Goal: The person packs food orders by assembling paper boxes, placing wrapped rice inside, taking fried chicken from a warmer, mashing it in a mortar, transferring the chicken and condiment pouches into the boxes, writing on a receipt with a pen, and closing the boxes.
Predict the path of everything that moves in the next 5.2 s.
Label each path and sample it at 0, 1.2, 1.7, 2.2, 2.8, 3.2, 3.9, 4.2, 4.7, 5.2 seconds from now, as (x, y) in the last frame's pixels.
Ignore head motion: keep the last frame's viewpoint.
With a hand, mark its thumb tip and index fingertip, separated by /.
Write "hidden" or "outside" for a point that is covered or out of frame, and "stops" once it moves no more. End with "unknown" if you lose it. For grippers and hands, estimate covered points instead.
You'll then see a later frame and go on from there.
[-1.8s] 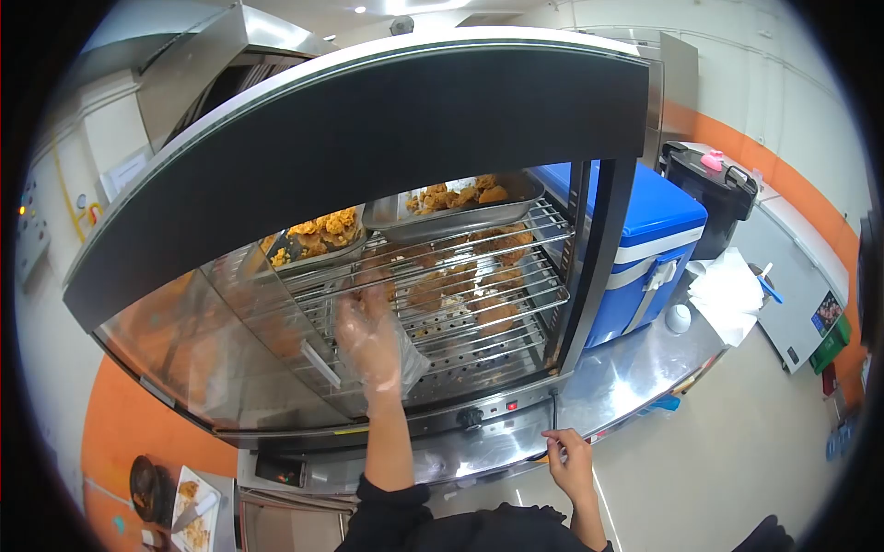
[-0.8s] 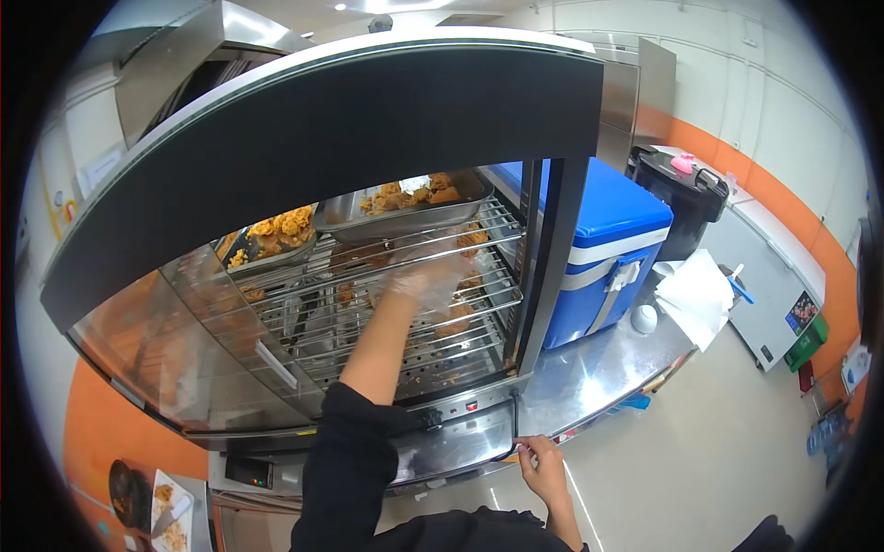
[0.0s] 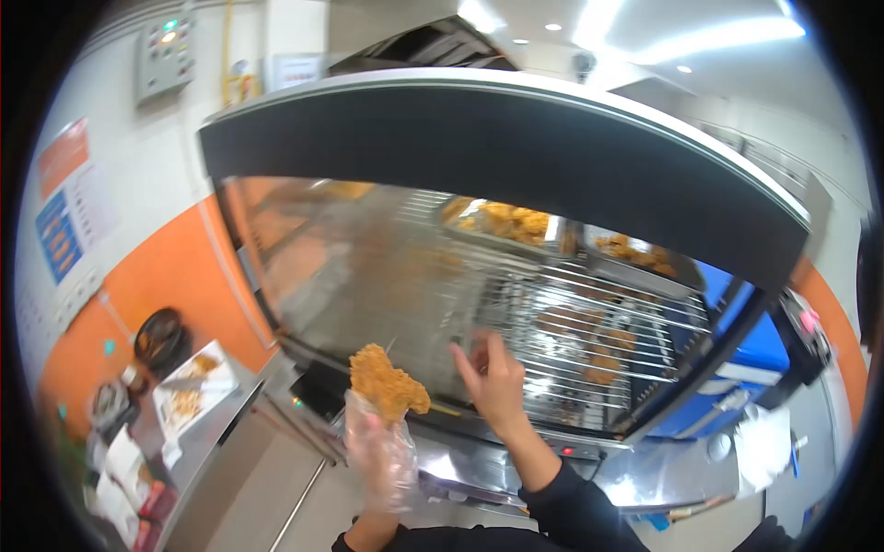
fried chicken piece: (387, 384) hidden (136, 335) (146, 328) (156, 339) (160, 345) (154, 331) (158, 333) (137, 337) (102, 484)
sliding glass warmer door: (407, 297) (378, 299) hidden hidden hidden hidden hidden hidden hidden hidden
dark stone pestle: hidden (151, 325) (154, 324) (146, 306) (133, 315) (140, 330) (141, 310) (157, 302) (153, 325) (160, 331)

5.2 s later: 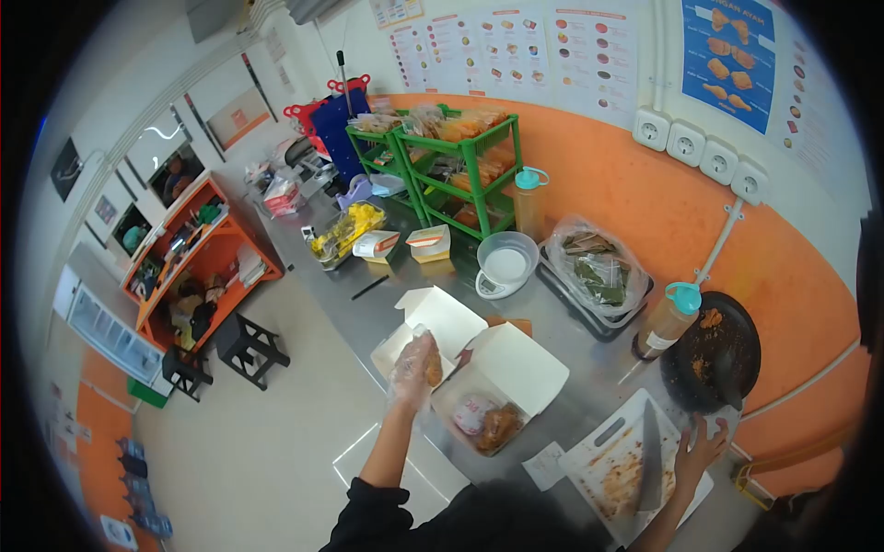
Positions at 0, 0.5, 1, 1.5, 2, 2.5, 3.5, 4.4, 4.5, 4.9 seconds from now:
fried chicken piece: (430, 363) (394, 350) (553, 357) (721, 359) (729, 374) (721, 368) (724, 362) (723, 369) (715, 369) (746, 368)
dark stone pestle: (728, 382) (728, 382) (728, 382) (732, 379) (747, 369) stops
left hand: (425, 339)/(427, 339) (377, 327)/(399, 329) (542, 316)/(567, 332) (739, 345)/(732, 340) (737, 375)/(735, 355) (712, 375)/(717, 347) (712, 358)/(710, 350) (725, 376)/(743, 354) (714, 377)/(733, 360) (758, 364)/(756, 355)
right hand: (690, 431)/(700, 415) (630, 482)/(644, 471) (673, 471)/(688, 457) (737, 407)/(752, 393) (753, 394)/(767, 382) (750, 393)/(765, 382) (750, 394)/(765, 381) (750, 395)/(765, 381) (750, 395)/(765, 381) (741, 397)/(756, 376)

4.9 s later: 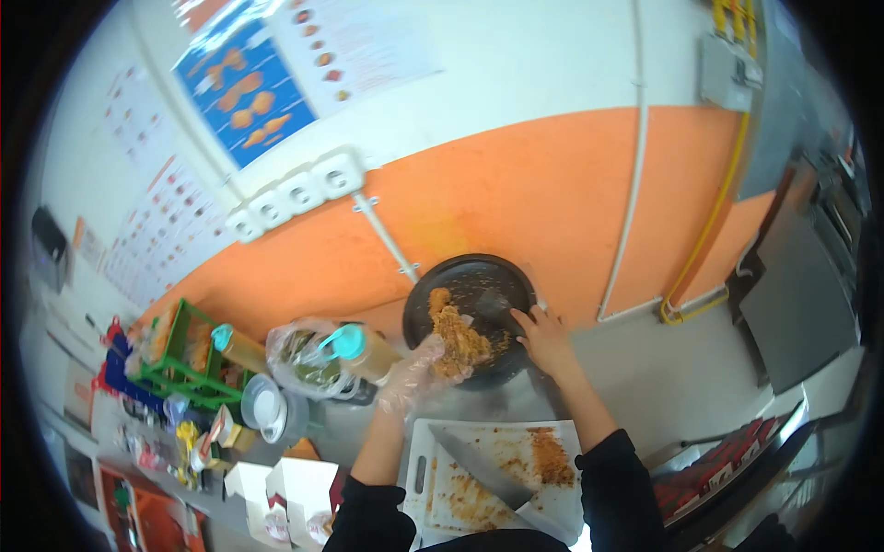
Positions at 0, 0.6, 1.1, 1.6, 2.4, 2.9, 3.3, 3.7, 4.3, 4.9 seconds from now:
fried chicken piece: (459, 342) (241, 517) (284, 525) stops
dark stone pestle: (503, 312) (496, 329) stops
left hand: (441, 347)/(458, 322) (246, 529)/(232, 507) (275, 538)/(278, 526) (284, 539)/(290, 525) (271, 524)/(271, 521) (265, 530)/(263, 526) (271, 535)/(268, 524) (208, 536)/(202, 509) (213, 535)/(211, 514) (179, 487)/(181, 476)
right hand: (519, 341)/(514, 311) (481, 433)/(477, 405) (420, 533)/(423, 512) (434, 547)/(439, 528) outside/(455, 533) outside/(463, 537) outside/(460, 539) outside outside (248, 528)/(242, 520)

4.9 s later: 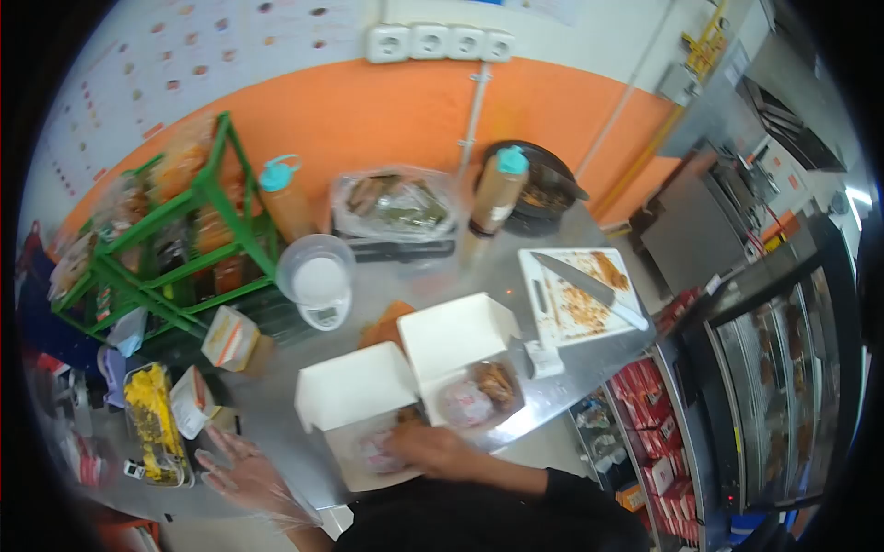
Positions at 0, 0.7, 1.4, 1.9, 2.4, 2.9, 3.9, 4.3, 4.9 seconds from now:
green condiment pouch: hidden (409, 203) (369, 386) (352, 452) (352, 452) (352, 452) hidden hidden hidden
green condiment pouch: hidden (407, 203) (368, 386) (373, 461) (460, 411) (454, 415) hidden hidden hidden
left hand: (206, 472)/(196, 449) (175, 450)/(170, 429) (185, 462)/(177, 433) (215, 491)/(204, 456) (238, 498)/(225, 460) (246, 497)/(232, 463) (119, 489)/(118, 473) (116, 477)/(117, 456) (118, 488)/(115, 463)
right hand: (403, 451)/(395, 440) (402, 218)/(409, 184) (362, 391)/(359, 373) (370, 458)/(373, 451) (456, 406)/(455, 399) (477, 408)/(480, 392) (212, 250)/(206, 244) (215, 263)/(209, 255) (208, 260)/(203, 254)

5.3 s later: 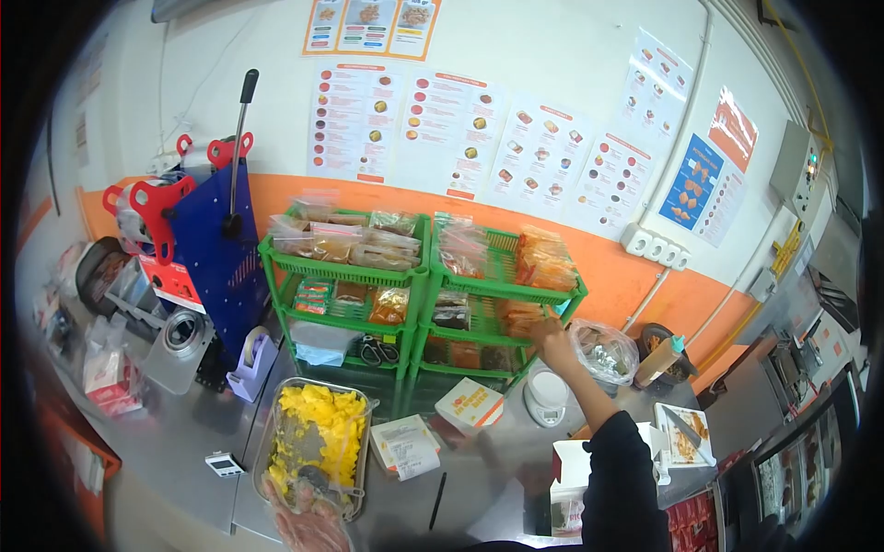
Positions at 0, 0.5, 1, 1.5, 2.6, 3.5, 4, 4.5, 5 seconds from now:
orange sauce pouch: (525, 322) (561, 359) (571, 507) (557, 514) (546, 506) stops
orange sauce pouch: (525, 322) (561, 359) (568, 508) (553, 513) (619, 490) stops
black pen: (438, 501) (438, 501) (438, 501) (438, 501) (438, 501) (438, 501) (438, 501) (440, 491) (687, 512)
left hand: (276, 511)/(268, 474) (309, 510)/(298, 474) (369, 497)/(372, 456) (494, 479)/(493, 449) (555, 478)/(537, 473) (504, 446)/(475, 404) (598, 474)/(594, 445) (440, 510)/(435, 501) (657, 516)/(661, 508)
right hand: (535, 339)/(534, 335) (584, 359)/(588, 358) (583, 505)/(587, 504) (565, 517)/(571, 510) (637, 481)/(642, 480) (538, 541)/(537, 521) (581, 427)/(591, 385) (637, 418)/(633, 417) (677, 499)/(668, 496)

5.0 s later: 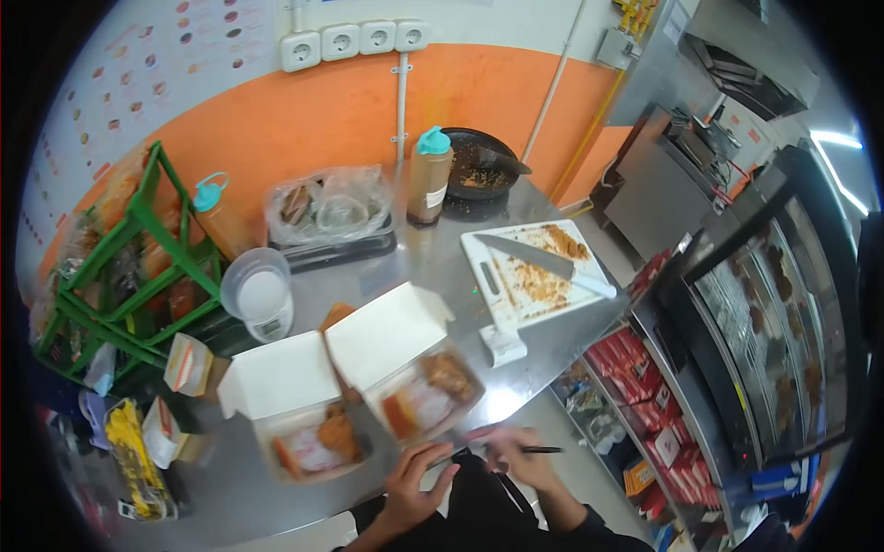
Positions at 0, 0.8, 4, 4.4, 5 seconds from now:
black pen: (528, 448) (539, 351) hidden (545, 365) (542, 352)
left hand: (452, 468)/(450, 456) (507, 368)/(494, 342) unknown
right hand: (480, 437)/(463, 430) (516, 351)/(515, 346) unknown

